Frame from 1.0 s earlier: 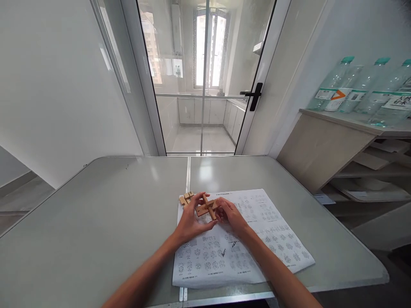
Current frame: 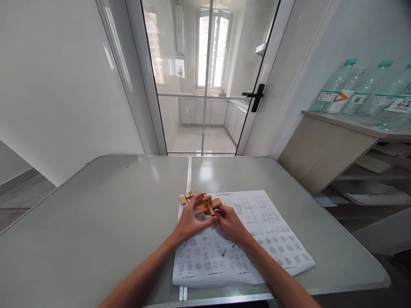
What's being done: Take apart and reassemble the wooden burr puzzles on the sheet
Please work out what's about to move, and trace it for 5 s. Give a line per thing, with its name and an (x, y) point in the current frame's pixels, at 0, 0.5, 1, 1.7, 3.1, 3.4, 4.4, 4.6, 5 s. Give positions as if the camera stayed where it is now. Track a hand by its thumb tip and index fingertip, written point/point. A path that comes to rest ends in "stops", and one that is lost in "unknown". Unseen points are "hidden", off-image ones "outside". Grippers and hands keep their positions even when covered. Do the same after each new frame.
brown flat wooden piece with side notch: (212, 204) (212, 204) (211, 205) (226, 204) (216, 220) stops
brown flat C-shaped wooden piece: (206, 203) (205, 202) (204, 207) (208, 208) (209, 208) (209, 210) (215, 209) (215, 208) (211, 199)
brown flat wooden piece with closed slot: (210, 207) (208, 206) (207, 206) (207, 209) (206, 203) (207, 204) (223, 210) (224, 210) (244, 208)
left hand: (215, 220)/(207, 195) (214, 216)/(205, 193) (212, 218)/(205, 192) (211, 219)/(206, 193) (213, 214)/(206, 193) (213, 213)/(207, 192) (212, 215)/(218, 203) (210, 210)/(216, 202) (205, 204)/(209, 199)
right hand: (211, 213)/(209, 216) (211, 212)/(208, 217) (219, 203)/(213, 207) (231, 193)/(230, 205) (217, 205)/(215, 208) (219, 205)/(216, 210) (227, 197)/(228, 208) (228, 197)/(227, 207) (237, 192)/(235, 204)

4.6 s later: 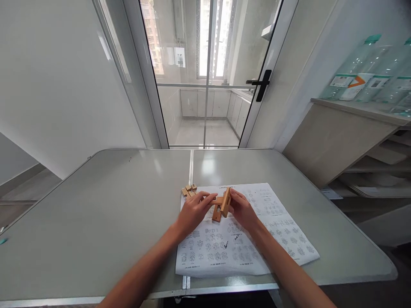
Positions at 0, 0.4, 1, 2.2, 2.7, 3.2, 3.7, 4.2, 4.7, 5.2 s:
brown flat wooden piece with side notch: (217, 214) (217, 214) (217, 214) (208, 211) (206, 212) (199, 194) (207, 198) (208, 198) (210, 194) (210, 194)
brown flat C-shaped wooden piece: (216, 201) (212, 192) (212, 202) (202, 205) (200, 212) (201, 206) (201, 200) (202, 196) (204, 193) (204, 193)
brown flat wooden piece with closed slot: (226, 203) (246, 201) (227, 204) (217, 210) (214, 213) (206, 198) (215, 197) stops
left hand: (211, 203)/(217, 195) (206, 197)/(210, 191) (211, 206)/(212, 200) (213, 207)/(210, 188) (199, 195)/(199, 185) (196, 194)/(197, 186) (213, 210)/(211, 191) (213, 209)/(214, 194) (195, 206)/(191, 183) (200, 204)/(194, 185)
right hand: (230, 189)/(229, 200) (240, 185)/(237, 196) (229, 190)/(227, 196) (214, 208)/(213, 198) (203, 222)/(200, 199) (198, 208)/(196, 187) (236, 225)/(237, 200) (250, 239)/(250, 215) (258, 236)/(255, 216) (258, 235)/(254, 219)

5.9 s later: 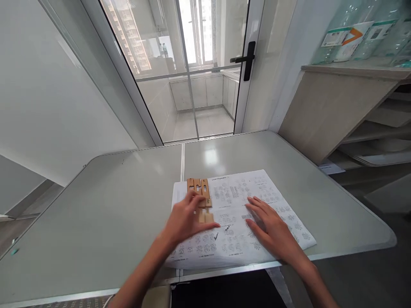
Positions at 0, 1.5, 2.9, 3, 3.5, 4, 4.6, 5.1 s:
pale notched wooden block: hidden (207, 211) (211, 227) (212, 227) (214, 237) (214, 239) (217, 240) (220, 242)
pale notched wooden block: (209, 218) (235, 217) (218, 227) (217, 228) (220, 230) (212, 230) (213, 231) (216, 232)
pale notched wooden key block: (202, 218) (229, 215) stops
left hand: (216, 225)/(204, 201) (206, 216)/(207, 213) (218, 236)/(217, 214) (215, 235)/(218, 215) (220, 238)/(221, 219) (219, 239)/(214, 219) (228, 256)/(216, 221) (231, 263)/(218, 224)
right hand: (249, 220)/(244, 206) (233, 229)/(235, 205) (214, 238)/(219, 215) (215, 239)/(219, 215) (214, 240)/(220, 218) (221, 230)/(219, 228) (221, 225)/(227, 237) (224, 222)/(234, 240)

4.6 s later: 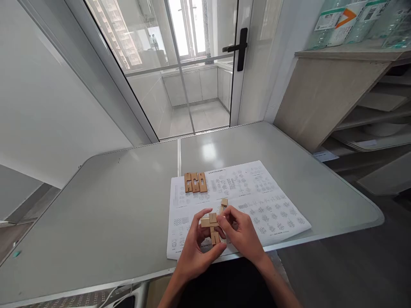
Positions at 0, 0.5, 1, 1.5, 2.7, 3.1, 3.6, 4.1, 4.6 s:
pale notched wooden block: (215, 229) (217, 231) (203, 216) (200, 214) (208, 220) (210, 221) (202, 218) (199, 218) (213, 228)
pale notched wooden block: (210, 222) (214, 222) (201, 213) (199, 211) (207, 216) (209, 216) (201, 213) (197, 211) (211, 221)
pale notched wooden key block: (223, 205) (223, 205) (223, 209) (220, 212) (222, 213) (222, 213) (222, 213) (224, 223) (223, 231)
left hand: (225, 243)/(213, 211) (228, 249)/(215, 214) (212, 221)/(198, 205) (208, 220)/(195, 203) (217, 230)/(203, 208) (218, 230)/(205, 208) (212, 225)/(200, 207) (209, 227)/(194, 205) (224, 246)/(209, 212)
right hand: (218, 215)/(224, 226) (221, 212)/(230, 228) (224, 209)/(227, 201) (214, 219)/(220, 199) (218, 217)/(214, 210) (219, 216)/(217, 210) (222, 222)/(229, 199) (223, 237)/(219, 214) (225, 246)/(213, 223)

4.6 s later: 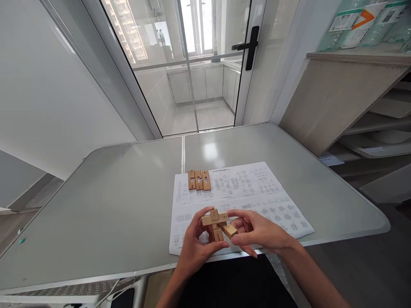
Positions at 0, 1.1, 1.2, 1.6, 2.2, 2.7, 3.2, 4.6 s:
pale notched wooden block: (216, 226) (223, 232) (225, 233) (227, 232) (216, 229) (217, 229) (252, 177) (255, 177)
pale notched wooden block: (215, 219) (221, 223) (223, 225) (227, 230) (216, 223) (213, 227) (255, 175) (256, 175)
pale notched wooden key block: (228, 229) (230, 231) (230, 233) (226, 241) (214, 228) (215, 228) (252, 178) (254, 177)
left hand: (228, 244)/(212, 209) (234, 249)/(221, 215) (235, 250)/(223, 216) (237, 254)/(228, 220) (229, 249)/(214, 214) (229, 247)/(216, 213) (216, 223)/(211, 208) (222, 222)/(222, 219)
right hand: (230, 244)/(217, 221) (229, 241)/(221, 237) (229, 242)/(221, 237) (225, 247)/(221, 241) (224, 226)/(224, 230) (222, 221)/(233, 245) (250, 177)/(251, 185) (242, 213)/(242, 223)

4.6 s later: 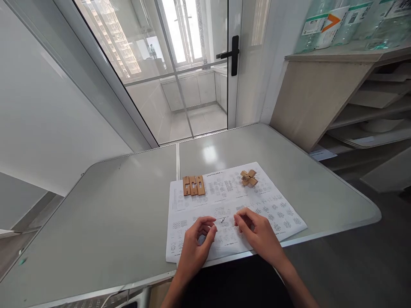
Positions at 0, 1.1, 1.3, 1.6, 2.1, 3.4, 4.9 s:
brown flat C-shaped wooden piece: (186, 186) (186, 186) (186, 186) (186, 186) hidden (204, 187) (222, 198)
brown flat wooden piece with closed slot: (201, 185) (201, 185) (201, 185) (201, 185) (202, 182) (211, 212) (233, 193)
left hand: (216, 227)/(217, 223) (214, 227)/(216, 225) (212, 228)/(212, 220) (202, 210)/(187, 192) (206, 188)/(201, 175) (201, 186)/(202, 195) (218, 202)/(226, 200)
right hand: (235, 216)/(236, 226) (233, 216)/(236, 227) (233, 216)/(236, 227) (233, 215)/(236, 227) (233, 215)/(235, 227) (219, 213)/(217, 206) (235, 202)/(234, 196)

